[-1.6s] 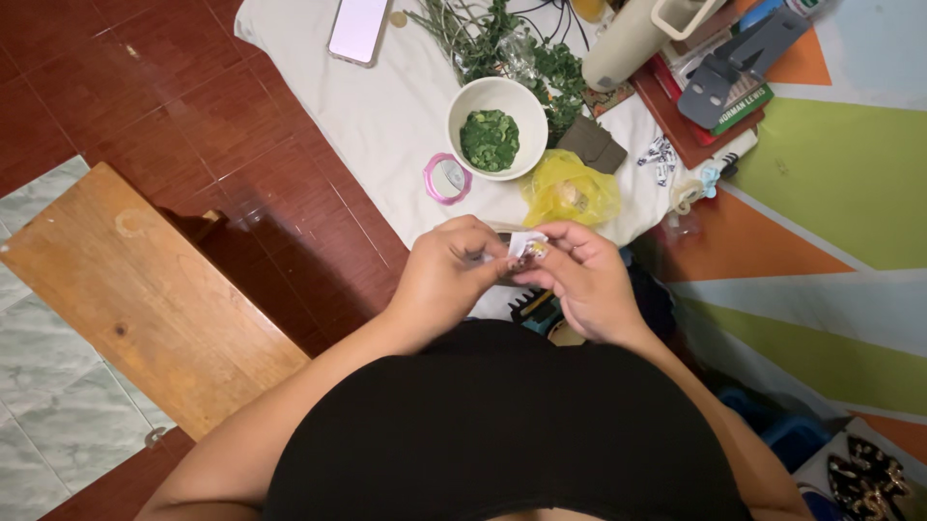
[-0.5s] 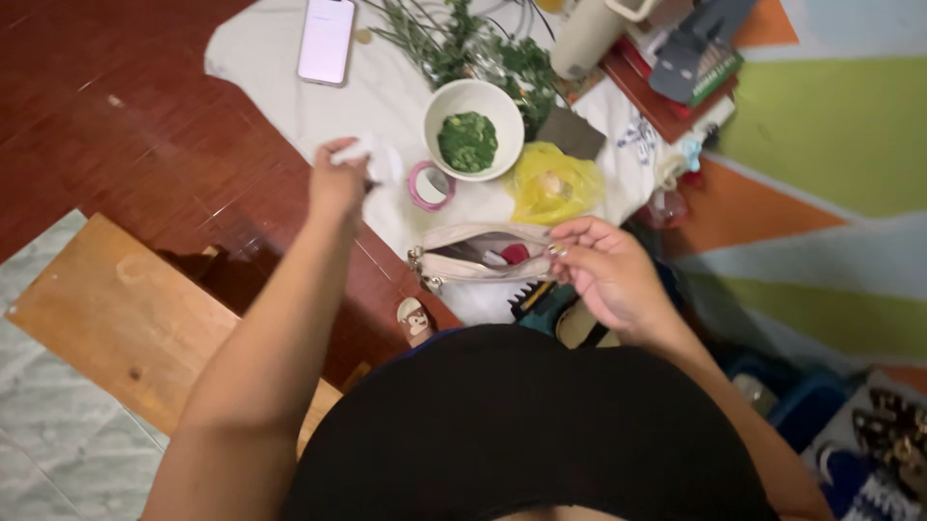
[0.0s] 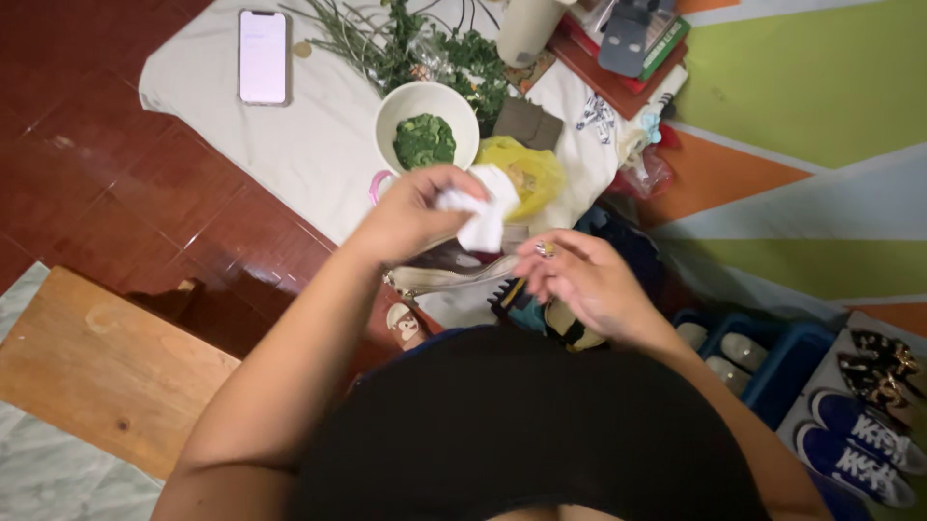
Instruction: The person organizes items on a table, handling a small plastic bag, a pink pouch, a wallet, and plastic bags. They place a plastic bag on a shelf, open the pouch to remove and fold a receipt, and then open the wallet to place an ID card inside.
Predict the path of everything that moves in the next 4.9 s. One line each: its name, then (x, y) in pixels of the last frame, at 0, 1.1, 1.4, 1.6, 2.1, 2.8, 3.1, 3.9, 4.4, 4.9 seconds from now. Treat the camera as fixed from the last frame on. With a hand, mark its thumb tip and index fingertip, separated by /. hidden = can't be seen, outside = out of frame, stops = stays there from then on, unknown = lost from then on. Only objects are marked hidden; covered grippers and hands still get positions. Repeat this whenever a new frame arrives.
white paper receipt: (485, 205) (486, 218) (483, 223) (496, 235) (497, 248) (493, 272) (488, 280) (480, 282) (329, 149) (352, 152)
pale pink zippered pouch: (452, 269) (452, 269) (452, 269) (452, 269) (452, 269) (452, 269) (452, 269) (452, 269) (452, 269) (443, 253)
left hand: (463, 216)/(475, 197) (474, 283)/(451, 266) (469, 287)/(444, 270) (473, 296)/(451, 282) (413, 226)/(388, 231) (411, 239)/(383, 240) (410, 241)/(382, 241) (401, 249)/(370, 250) (314, 151)/(286, 137) (399, 196)/(356, 153)
right hand: (548, 258)/(529, 255) (520, 233)/(514, 241) (524, 240)/(513, 250) (520, 243)/(506, 248) (561, 280)/(547, 286) (550, 320)/(536, 323) (547, 333)/(535, 335) (535, 322)/(522, 321) (538, 261)/(531, 241) (513, 301)/(490, 276)

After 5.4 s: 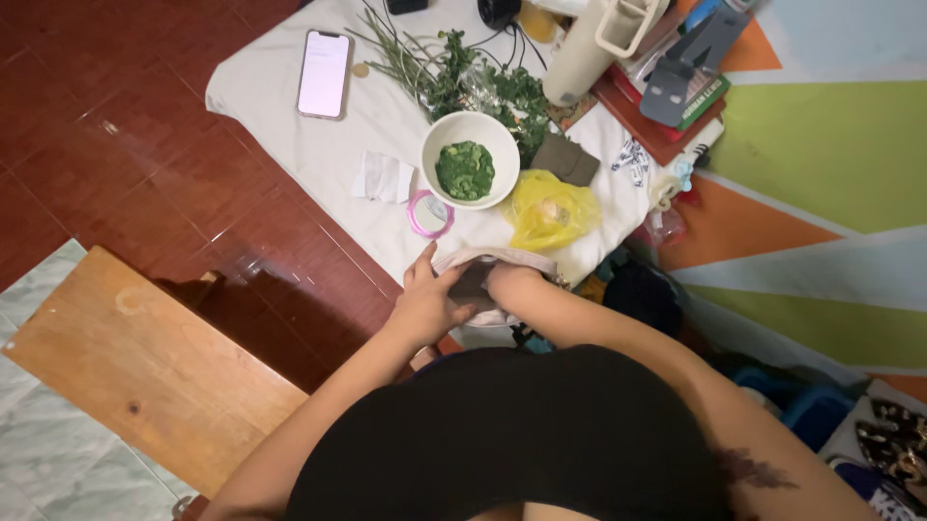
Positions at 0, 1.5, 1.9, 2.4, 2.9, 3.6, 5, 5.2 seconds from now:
pale pink zippered pouch: (492, 275) (521, 280) (524, 272) (526, 277) (527, 284) (522, 286) (485, 310) (477, 305)
beige strap with gold clasps: hidden (577, 280) (593, 282) (584, 289) (586, 297) (583, 293) hidden (421, 281)
left hand: (474, 316)/(473, 262) (558, 302)/(562, 267) (576, 294)/(580, 272) (572, 289)/(579, 270) (573, 284)/(578, 281) (574, 289)/(576, 277) (429, 288)/(423, 254) (431, 279)/(426, 274)
right hand: (489, 289)/(490, 280) (581, 292)/(583, 289) (599, 285)/(592, 296) (588, 296)/(585, 298) (588, 294)/(584, 305) (581, 279)/(579, 290) (455, 294)/(439, 255) (441, 292)/(436, 254)

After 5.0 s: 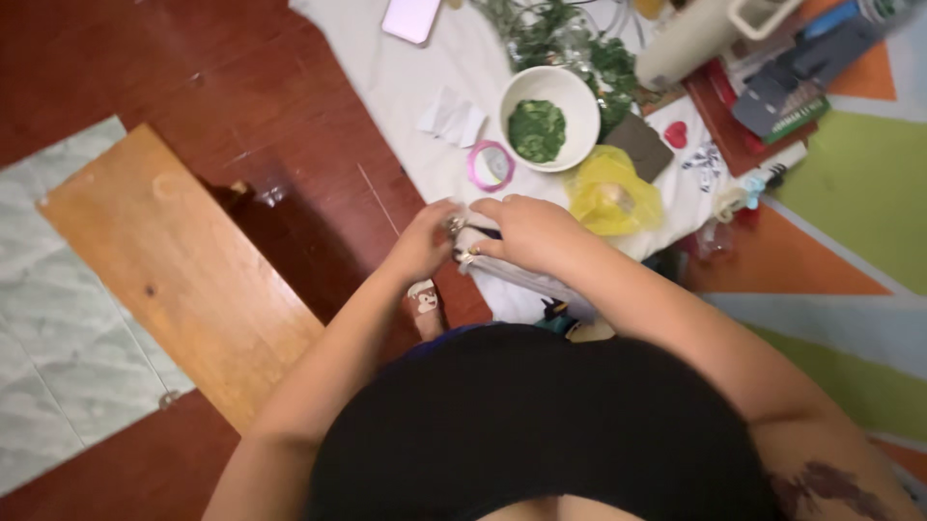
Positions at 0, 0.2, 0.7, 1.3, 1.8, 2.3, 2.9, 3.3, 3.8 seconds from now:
pale pink zippered pouch: (514, 263) (506, 260) (523, 250) (529, 248) (533, 244) (532, 242) (513, 252) (521, 266) (547, 314)
beige strap with gold clasps: hidden (442, 233) (417, 294) (435, 244) (437, 270) (445, 270) (444, 281) (635, 209) (584, 113)
left hand: (448, 242)/(451, 207) (453, 233)/(449, 228) (438, 245)/(442, 226) (433, 240)/(443, 226) (440, 241)/(442, 228) (445, 243)/(458, 236) (438, 287)/(438, 269) (642, 300)/(692, 144) outside
right hand: (480, 248)/(473, 206) (464, 244)/(467, 206) (468, 235)/(469, 224) (469, 240)/(480, 224) (473, 245)/(480, 221) (473, 248)/(478, 227) (501, 262)/(498, 225) (632, 228)/(755, 106) (636, 295)/(624, 253)

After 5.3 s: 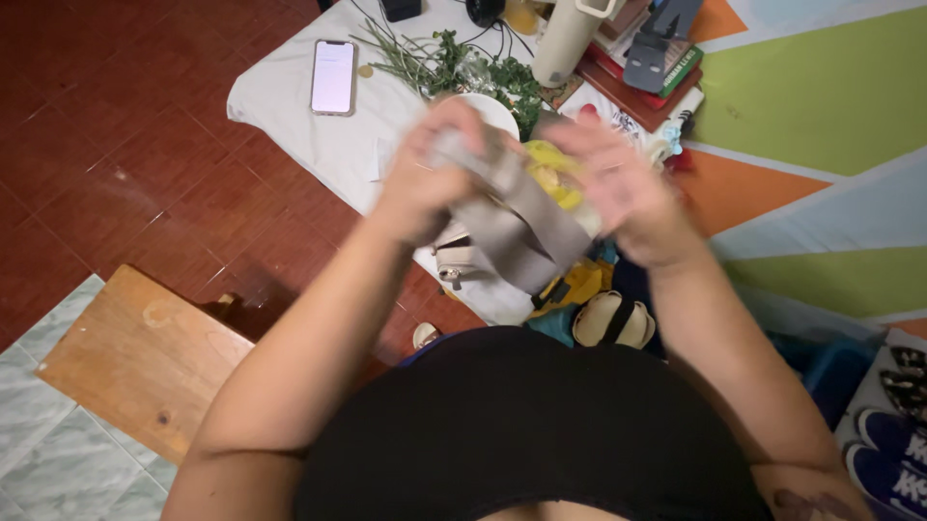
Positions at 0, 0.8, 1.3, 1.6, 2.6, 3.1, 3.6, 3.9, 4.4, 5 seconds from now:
pale pink zippered pouch: (466, 258) (499, 257) (496, 253) (500, 245) (505, 248) (508, 272) (504, 264) (503, 254) (498, 256) (507, 262)
beige strap with gold clasps: (514, 217) (479, 276) (476, 253) (497, 242) hidden hidden hidden hidden hidden hidden
photo ID card: hidden hidden hidden hidden hidden hidden hidden (582, 277) (559, 285) hidden
left hand: (476, 183)/(474, 145) (469, 287)/(467, 240) (475, 301)/(465, 265) (467, 285)/(453, 270) (470, 290)/(450, 283) (465, 287)/(453, 275) (460, 291)/(450, 279) (475, 289)/(463, 258) (458, 309)/(437, 229) (453, 307)/(452, 242)
right hand: (594, 219)/(578, 123) (497, 272)/(475, 257) (479, 266)/(490, 245) (457, 320)/(484, 305) (521, 300)/(515, 276) (519, 335)/(520, 328) (498, 300)/(504, 302) (599, 272)/(599, 266) (559, 282)/(564, 290) (460, 306)/(468, 307)

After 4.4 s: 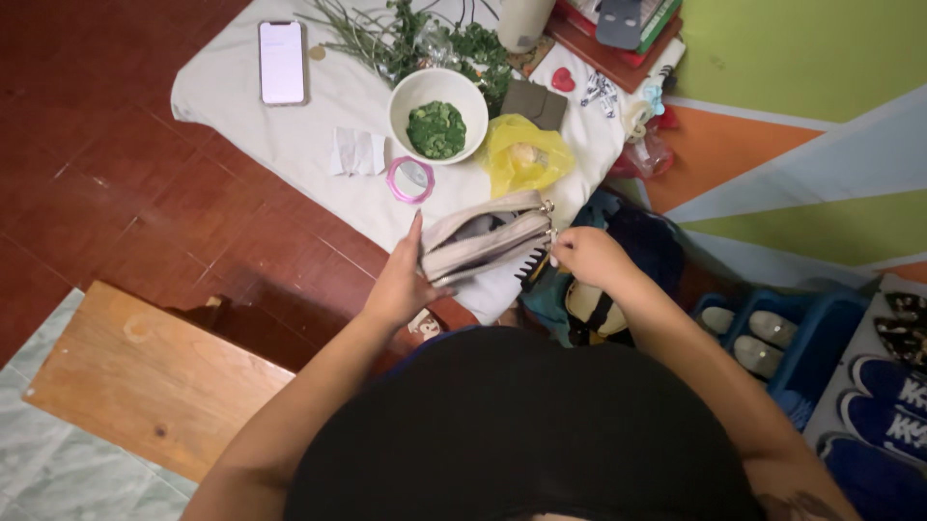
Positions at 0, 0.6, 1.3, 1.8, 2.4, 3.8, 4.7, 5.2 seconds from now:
pale pink zippered pouch: (485, 239) (496, 243) (489, 250) (484, 255) (507, 236) outside outside hidden
photo ID card: (555, 255) hidden hidden hidden hidden outside outside (846, 288)
left hand: (452, 294)/(419, 213) (447, 291)/(437, 225) (441, 282)/(439, 220) (453, 285)/(438, 245) (446, 248)/(450, 218) outside outside (840, 321)/(858, 282)
right hand: (555, 252)/(561, 259) (454, 291)/(462, 290) (564, 260)/(561, 260) (563, 256)/(566, 271) (554, 227)/(561, 246) outside outside (871, 279)/(898, 266)

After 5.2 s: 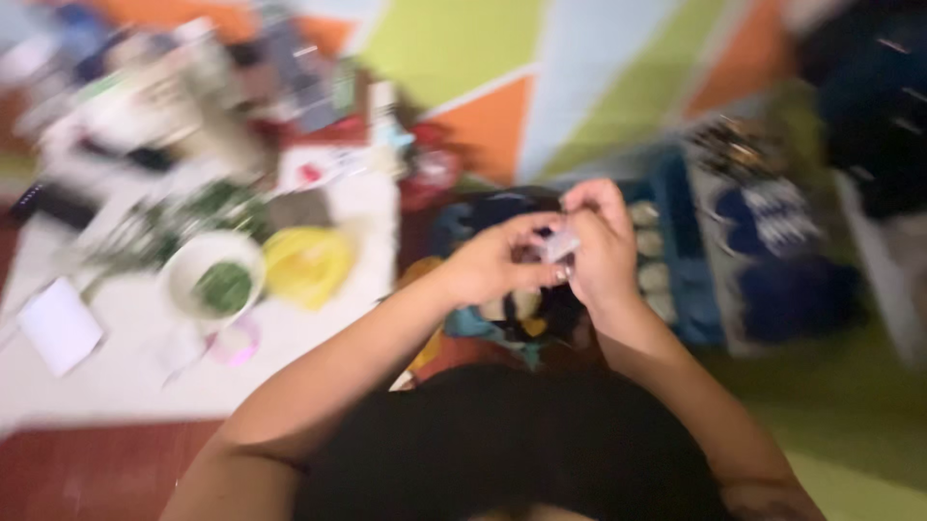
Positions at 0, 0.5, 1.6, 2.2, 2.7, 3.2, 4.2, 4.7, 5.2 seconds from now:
photo ID card: (558, 243) (385, 211) (472, 174) (360, 285) (242, 415) (198, 463) (107, 393) outside outside
olive-brown wallet: (298, 211) (298, 211) (338, 188) (317, 263) (193, 398) (145, 432) outside outside outside
left hand: (557, 279)/(567, 230) (338, 225)/(303, 192) (349, 188)/(324, 158) (314, 286)/(234, 233) (9, 431)/(69, 385) (14, 488)/(49, 435) outside outside outside
right hand: (575, 220)/(578, 202) (382, 199)/(373, 185) (462, 165)/(446, 138) (308, 242)/(293, 242) (173, 363)/(156, 368) (135, 431)/(144, 413) (94, 393)/(62, 360) outside outside

